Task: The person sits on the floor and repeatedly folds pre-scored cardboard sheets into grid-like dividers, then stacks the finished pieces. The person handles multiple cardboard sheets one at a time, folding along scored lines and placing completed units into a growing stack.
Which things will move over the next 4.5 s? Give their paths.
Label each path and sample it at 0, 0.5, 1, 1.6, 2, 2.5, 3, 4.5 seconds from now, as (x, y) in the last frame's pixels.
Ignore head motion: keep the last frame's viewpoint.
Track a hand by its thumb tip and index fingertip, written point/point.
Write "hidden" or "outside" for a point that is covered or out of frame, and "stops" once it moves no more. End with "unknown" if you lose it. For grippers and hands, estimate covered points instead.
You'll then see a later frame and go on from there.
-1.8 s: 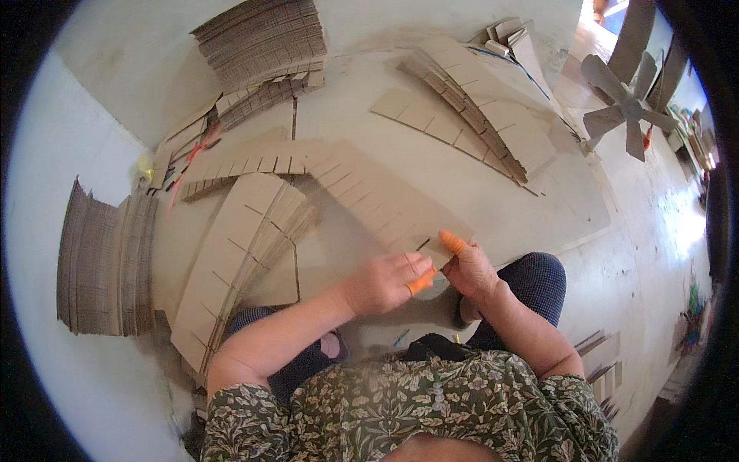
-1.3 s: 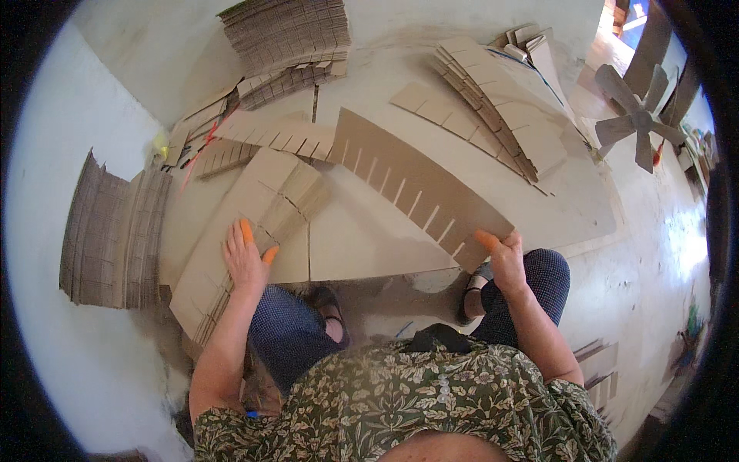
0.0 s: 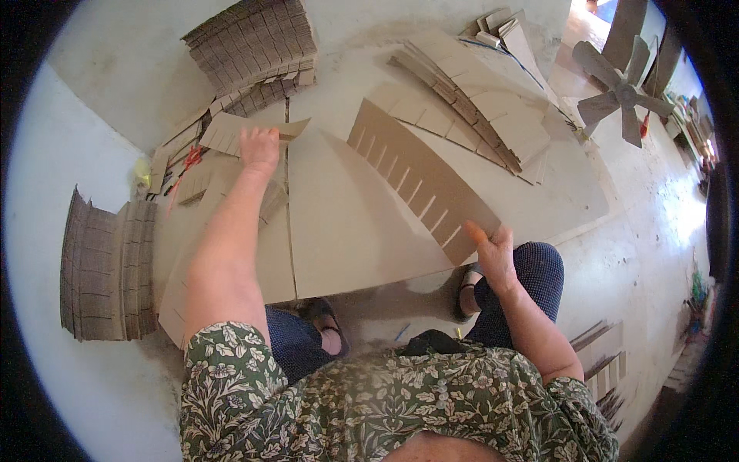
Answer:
cardboard strip with many slots: (418, 179) (415, 181) (410, 179) (412, 185) (378, 208) (287, 119) (317, 166) (358, 278)
cardboard strip with many slots: (248, 134) (233, 89) (202, 161) stops
left hand: (273, 142)/(274, 138) (211, 97)/(207, 88) (232, 173)/(215, 159) (243, 235)/(219, 216) (357, 250)/(362, 221) (274, 159)/(281, 157) (301, 182)/(300, 175) (377, 215)/(377, 222)
right hand: (468, 225)/(464, 217) (467, 224)/(462, 224) (463, 229)/(460, 219) (460, 230)/(455, 229) (459, 232)/(448, 228) (474, 215)/(443, 229) (517, 144)/(543, 132) (533, 156)/(536, 152)

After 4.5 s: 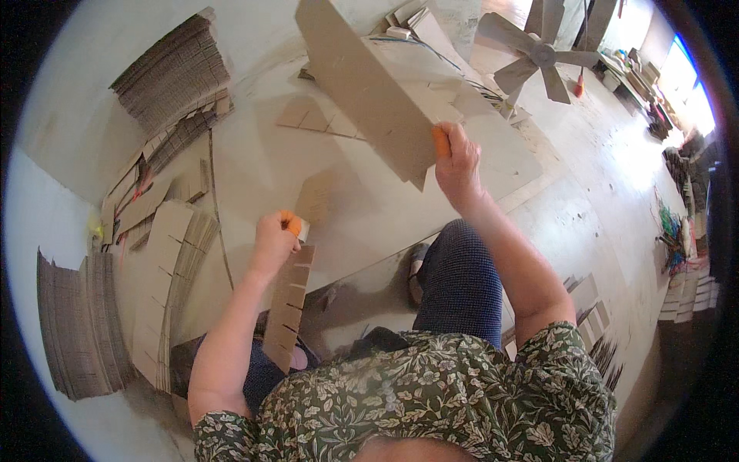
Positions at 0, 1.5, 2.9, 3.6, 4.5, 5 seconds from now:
cardboard strip with many slots: (292, 289) (296, 287) (292, 305) (309, 301) (314, 296) (307, 302)
cardboard strip with widely spaced slots: (369, 92) (284, 158) (266, 178) (255, 198) (279, 197) (253, 190)
left hand: (298, 226)/(298, 233) (301, 224)/(308, 229) (311, 234)/(312, 231) (321, 235)/(324, 230) (329, 235)/(330, 231) (175, 239)/(159, 234)
right hand: (434, 135)/(437, 131) (373, 189)/(372, 183) (368, 221)/(360, 215) (365, 227)/(361, 222) (363, 236)/(365, 231) (339, 213)/(332, 178)

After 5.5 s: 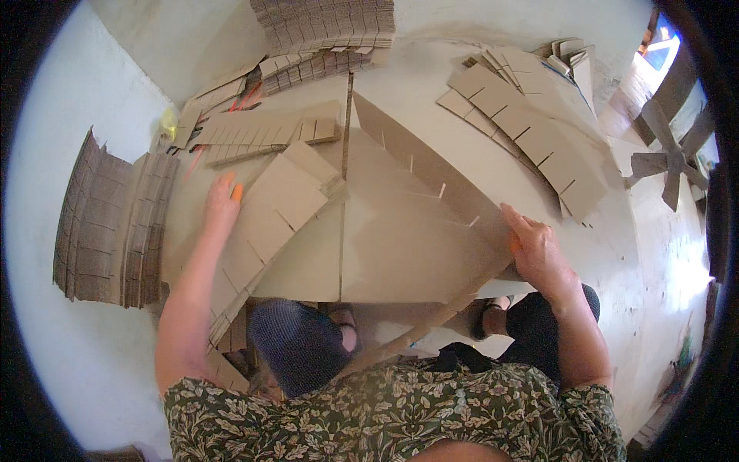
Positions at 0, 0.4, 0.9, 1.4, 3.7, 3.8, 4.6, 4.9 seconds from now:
cardboard strip with many slots: (439, 318) (440, 317) (438, 317) (466, 326) (459, 316) (458, 314) (467, 322) (477, 318)
cardboard strip with many slots: (245, 128) (248, 131) (309, 106) (384, 247) (447, 282) (446, 279) (453, 297) (469, 298)
cardboard strip with widely spaced slots: (430, 167) (433, 166) (458, 147) (471, 131) (450, 175) (449, 173) (484, 153) (487, 128)
cardboard strip with many slots: (309, 121) (309, 121) (309, 121) (309, 121) (292, 120) (291, 120) (330, 120) (380, 92)
cardboard strip with widely spaced slots: (263, 225) (289, 215) stops
left hand: (241, 188)/(233, 175) (260, 153)/(259, 140) (316, 107)/(309, 109) (438, 178)/(429, 177) (327, 123)/(301, 102) (326, 124)/(300, 103) (349, 116)/(346, 116) (372, 89)/(376, 86)
right hand: (517, 238)/(505, 207) (520, 244)/(509, 208) (541, 258)/(531, 209) (547, 263)/(551, 211) (522, 253)/(518, 229) (522, 253)/(518, 230) (542, 265)/(546, 249) (550, 261)/(555, 242)

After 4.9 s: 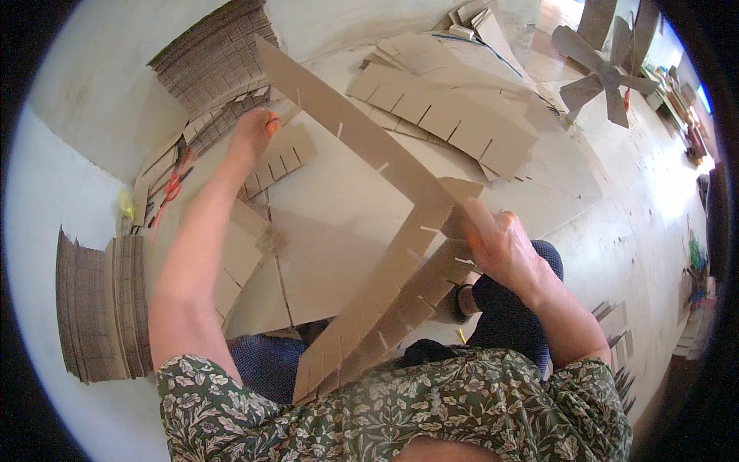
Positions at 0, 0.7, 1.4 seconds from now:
cardboard strip with many slots: (406, 310) (420, 321) (418, 322)
cardboard strip with many slots: (375, 295) (396, 299) (392, 302)
cardboard strip with widely spaced slots: (358, 129) (399, 160) (391, 165)
cardboard strip with many slots: (263, 133) (348, 269) (335, 267)
left hand: (270, 127)/(274, 123) (372, 191)/(372, 185) (376, 205)/(380, 196)
right hand: (471, 232)/(467, 212) (482, 243)/(483, 232) (479, 240)/(480, 227)

